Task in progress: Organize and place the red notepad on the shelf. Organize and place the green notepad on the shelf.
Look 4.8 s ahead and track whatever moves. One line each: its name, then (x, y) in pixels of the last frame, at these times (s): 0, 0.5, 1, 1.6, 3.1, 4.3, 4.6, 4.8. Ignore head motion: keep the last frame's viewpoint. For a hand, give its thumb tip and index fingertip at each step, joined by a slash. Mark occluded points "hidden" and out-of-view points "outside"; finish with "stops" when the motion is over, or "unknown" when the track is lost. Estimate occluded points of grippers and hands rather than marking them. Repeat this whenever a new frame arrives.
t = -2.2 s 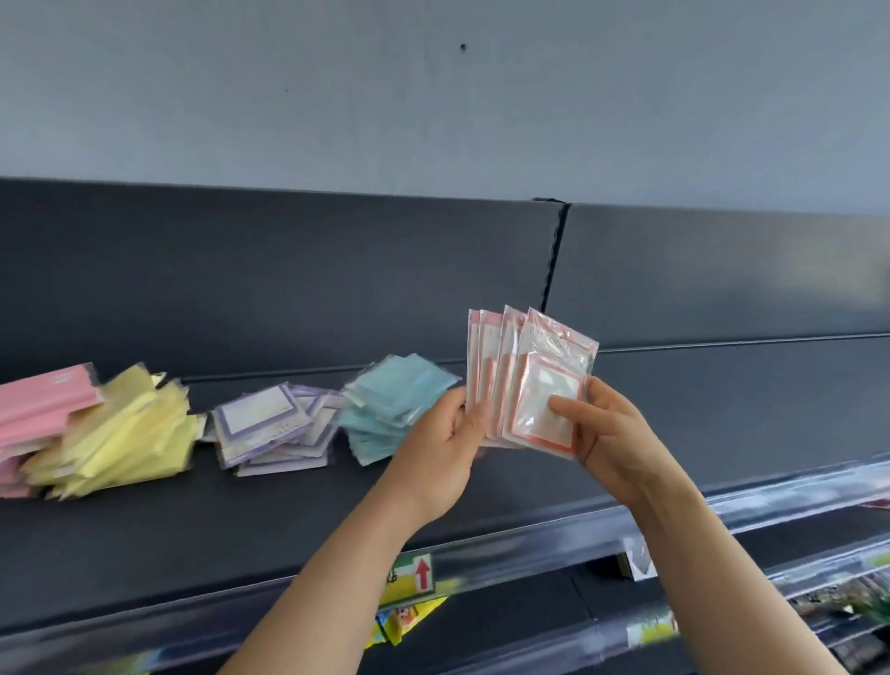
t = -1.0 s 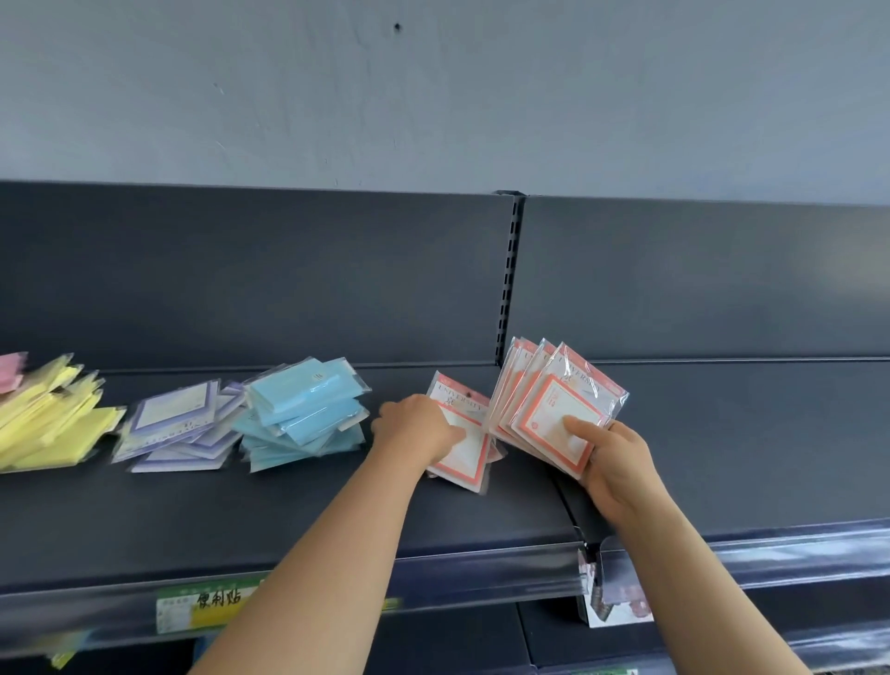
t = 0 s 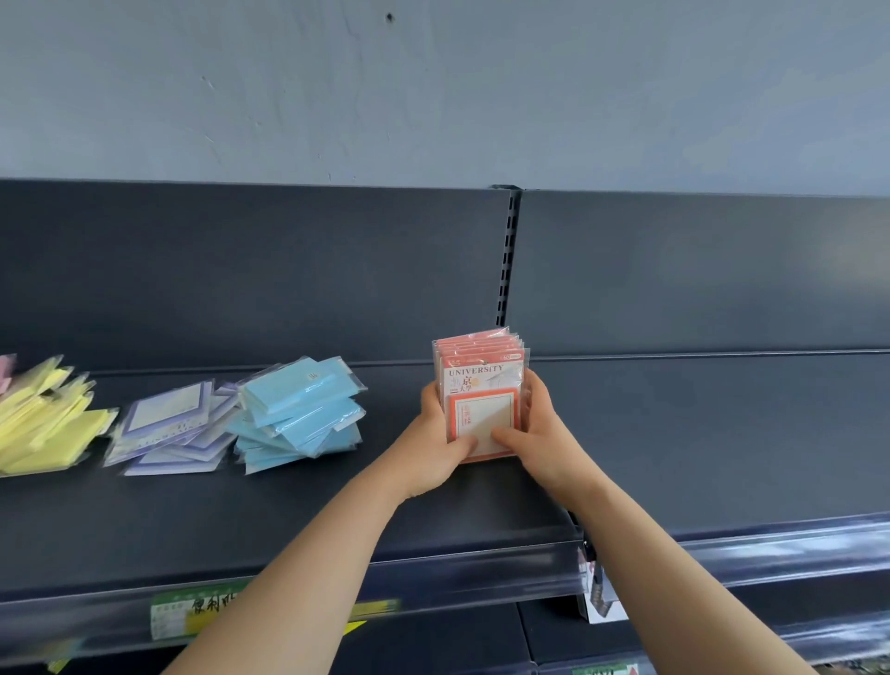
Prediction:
bunch of red-bordered notepads: (481, 395) (468, 337) (455, 339) (456, 342) (344, 360) hidden hidden hidden
wide pink notepad: (2, 381) (2, 381) (2, 381) (2, 381) (2, 381) outside outside outside
left hand: (475, 434)/(450, 377) (450, 362)/(437, 327) (445, 360)/(425, 339) (449, 350)/(413, 327) outside outside outside outside
right hand: (498, 437)/(499, 375) (480, 373)/(480, 334) (462, 364)/(469, 345) (463, 368)/(487, 346) (52, 344)/(83, 297) outside outside outside

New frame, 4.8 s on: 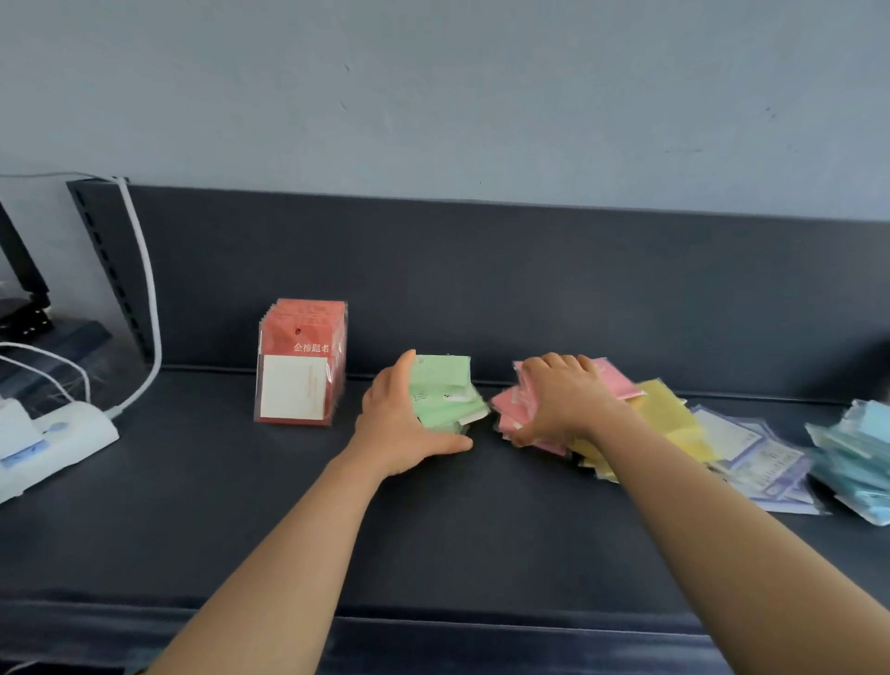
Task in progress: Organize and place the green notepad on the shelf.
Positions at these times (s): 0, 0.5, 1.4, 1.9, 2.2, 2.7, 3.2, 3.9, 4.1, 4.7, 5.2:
stack of wide green notepads: (445, 391) (434, 390) (437, 393) (444, 385) (497, 357) (438, 388) (350, 392) (377, 401) (329, 399) (320, 401) (316, 394)
square green notepad: hidden hidden (359, 452) (337, 502) stops
square green notepad: hidden hidden hidden hidden hidden hidden hidden hidden (424, 406) (418, 480) (410, 486)
left hand: (471, 438)/(414, 351) (420, 388)/(393, 348) (348, 440)/(357, 437) (374, 418)/(360, 401) (430, 410)/(390, 414) (378, 356)/(398, 357) (321, 373)/(319, 365) (368, 377)/(343, 374) (307, 380)/(292, 369) (294, 392)/(277, 381) (291, 386)/(276, 374)
right hand: (503, 442)/(517, 362) (448, 386)/(453, 350) (497, 472)/(491, 452) (460, 385)/(475, 401) (518, 367)/(520, 377) (470, 364)/(464, 370) (434, 409)/(465, 399) (408, 389)/(414, 366) (425, 387)/(447, 356) (421, 440)/(436, 418) (449, 400)/(453, 393)

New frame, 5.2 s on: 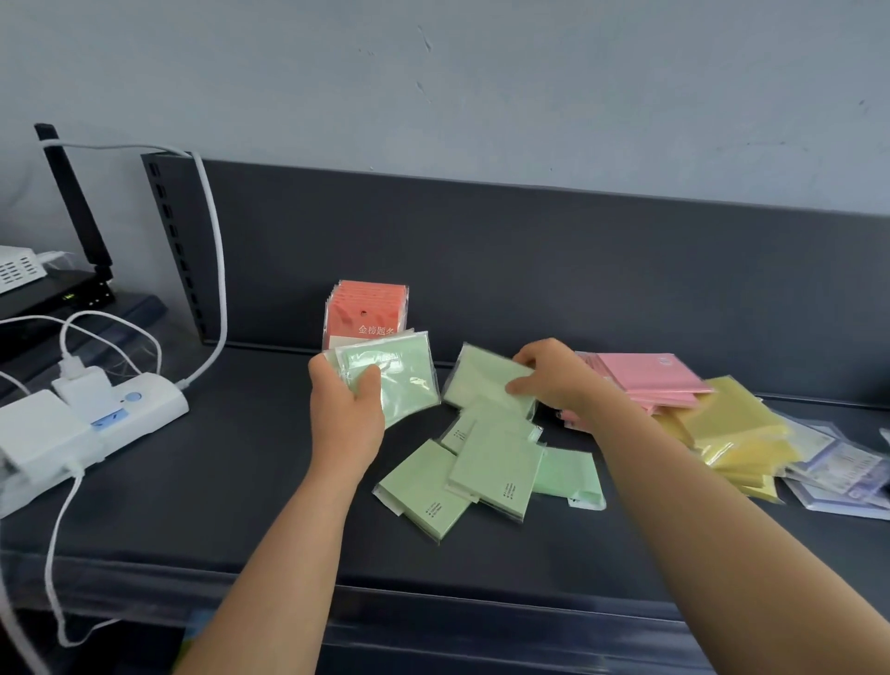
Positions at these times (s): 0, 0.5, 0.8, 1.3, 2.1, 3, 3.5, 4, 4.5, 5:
stack of wide green notepads: (388, 376) (449, 370) (415, 369) (465, 361) (473, 356) (472, 357) (471, 356) stops
square green notepad: (496, 466) (496, 466) (496, 466) (496, 466) (496, 466) (496, 466) (496, 466) (496, 466) (497, 466) (443, 469)
square green notepad: (480, 426) (480, 426) (480, 426) (480, 426) (480, 426) (480, 426) (480, 426) (480, 426) (513, 423) (550, 420)
left hand: (367, 366)/(350, 354) (432, 337)/(416, 340) (395, 346)/(369, 334) (447, 343)/(436, 322) (450, 363)/(438, 331) (465, 380)/(431, 335) (464, 370)/(418, 325) (474, 350)/(441, 319) (495, 462)/(472, 421) (441, 439)/(440, 410)
right hand: (512, 389)/(515, 381) (485, 363)/(487, 339) (482, 380)/(475, 381) (489, 371)/(496, 334) (509, 374)/(510, 338) (494, 385)/(502, 351) (487, 379)/(509, 346) (505, 358)/(526, 328) (555, 476)/(539, 439) (582, 434)/(579, 436)

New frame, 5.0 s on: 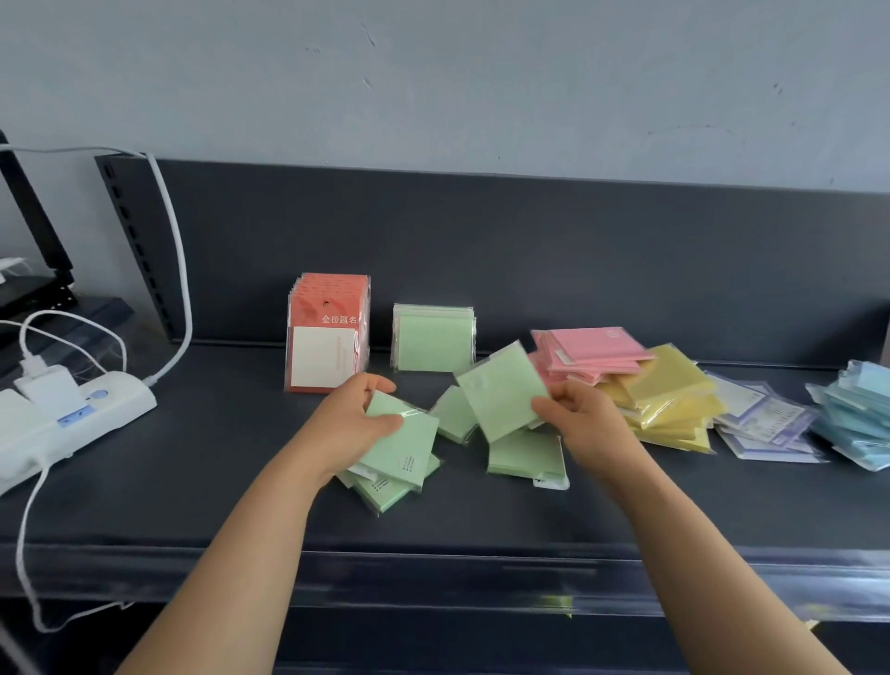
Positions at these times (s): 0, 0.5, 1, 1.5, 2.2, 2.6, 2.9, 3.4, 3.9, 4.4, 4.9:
square green notepad: (387, 486) (387, 486) (387, 486) (387, 486) (410, 451) hidden hidden hidden hidden hidden hidden
square green notepad: (398, 438) (401, 408) (437, 385) (422, 406) (406, 447) (406, 407) (382, 386) (434, 359) stops
square green notepad: (501, 391) (505, 411) (483, 403) (426, 408) hidden hidden hidden hidden hidden hidden hidden
small green notepad: (453, 413) (453, 413) (453, 413) (453, 413) (453, 413) (453, 413) (456, 409) (490, 360) (466, 368) (450, 368) (473, 358)
left hand: (402, 415)/(400, 389) (399, 376)/(406, 375) (424, 411)/(433, 375) (398, 386)/(402, 383) (391, 439)/(371, 368) (397, 395)/(391, 383) (369, 373)/(359, 363) (426, 349)/(411, 326) (421, 372)/(404, 326) (409, 369)/(408, 350) (403, 347)/(401, 335)
right hand: (534, 403)/(531, 405) (522, 372)/(510, 388) (495, 362)/(486, 374) (433, 379)/(434, 365) (412, 447)/(420, 398) (460, 392)/(468, 356) (451, 420)/(473, 368) (499, 358)/(500, 348) (480, 366)/(487, 359) (461, 370)/(471, 372) (486, 360)/(485, 353)

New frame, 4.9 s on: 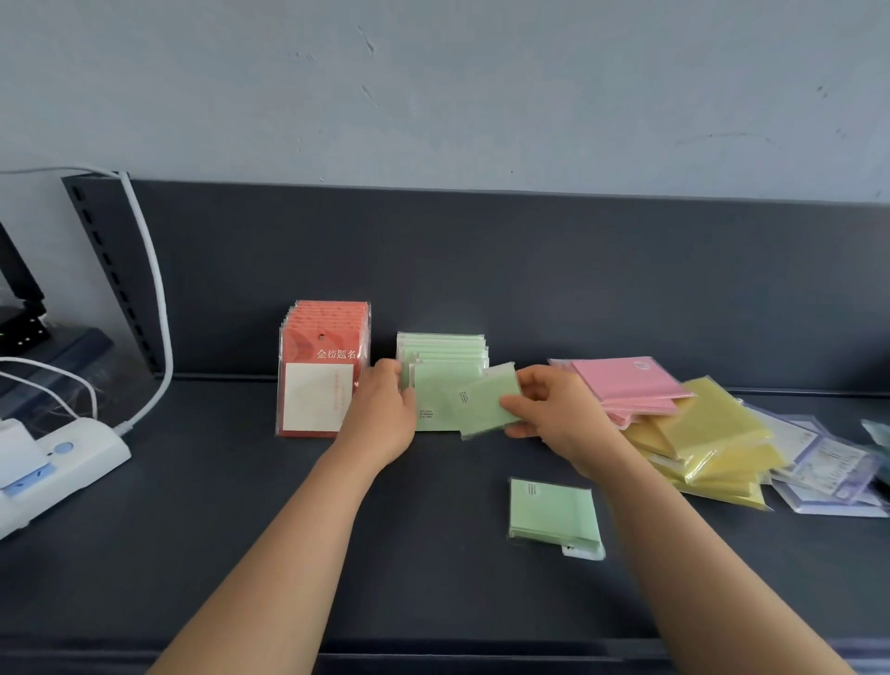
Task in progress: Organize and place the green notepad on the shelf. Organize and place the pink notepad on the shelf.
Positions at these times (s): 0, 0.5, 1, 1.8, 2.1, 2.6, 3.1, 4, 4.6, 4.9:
small green notepad with tag: (553, 514) (553, 514) (535, 494) (470, 439) (447, 430) (442, 418) (446, 414) (441, 410) (428, 413) (428, 413)
small green notepad: (488, 399) (471, 449) (492, 474) (467, 432) (447, 428) (442, 418) (446, 414) (441, 410) hidden hidden
left hand: (408, 383)/(405, 368) (465, 421)/(470, 406) (487, 470)/(498, 436) (475, 429)/(446, 376) (436, 425)/(414, 413) (426, 425)/(415, 408) (430, 421)/(408, 397) (434, 415)/(414, 377) (535, 384)/(512, 338) (605, 403)/(600, 382)
right hand: (502, 400)/(500, 391) (550, 522)/(544, 453) (545, 517)/(537, 421) (480, 437)/(471, 397) (472, 437)/(474, 392) (478, 428)/(472, 382) (462, 439)/(475, 394) (457, 428)/(487, 374) (606, 404)/(625, 359) (693, 402)/(681, 409)

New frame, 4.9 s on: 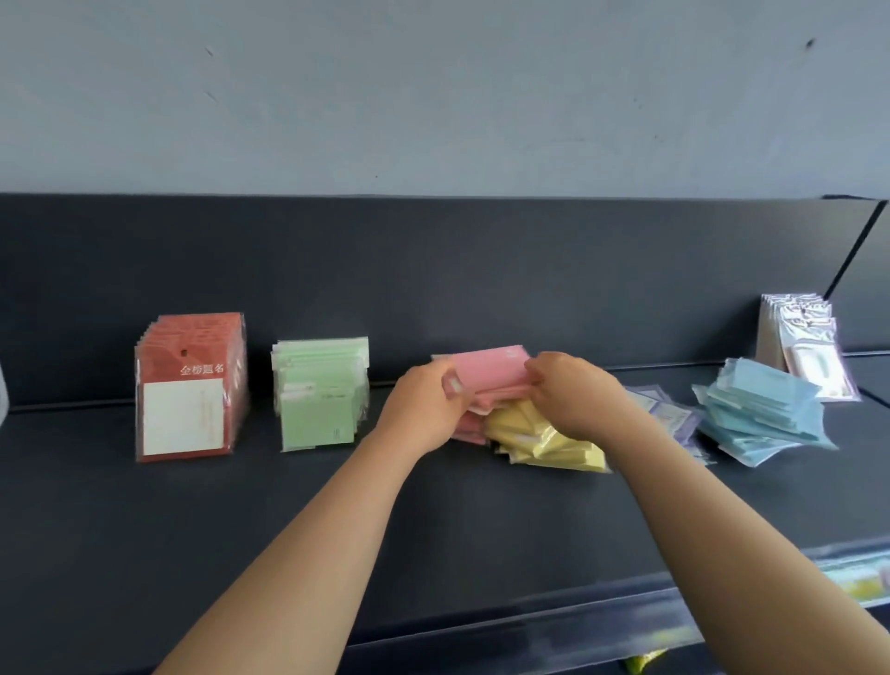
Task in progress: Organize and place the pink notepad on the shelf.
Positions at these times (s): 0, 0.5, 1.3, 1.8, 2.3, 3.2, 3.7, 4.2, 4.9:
wide pink notepad: (488, 370) (502, 366) (506, 375) (509, 358) (467, 428) (344, 437) (315, 422) (326, 433) (358, 451)
wide pink notepad: hidden hidden (468, 420) (423, 428) (403, 454) (368, 467) (352, 450) (364, 458) hidden
small pink notepad with tag: hidden hidden hidden hidden hidden (459, 392) (447, 453) (450, 493) (450, 493)
wide pink notepad: hidden hidden hidden hidden hidden (452, 377) (452, 377) (459, 382) (370, 450)
left hand: (468, 391)/(467, 372) (460, 373)/(450, 370) (458, 413)/(447, 389) (400, 433)/(351, 349) (372, 441)/(380, 410) (327, 430)/(324, 395) (299, 422)/(297, 394) (310, 432)/(305, 401) (346, 416)/(337, 406)
right hand: (546, 383)/(539, 390) (546, 383)/(510, 381) (513, 362)/(516, 358) (539, 360)/(536, 357) (503, 409)/(493, 405) (452, 417)/(469, 373) (460, 494)/(455, 443) (449, 389)/(479, 386) (403, 424)/(407, 390)

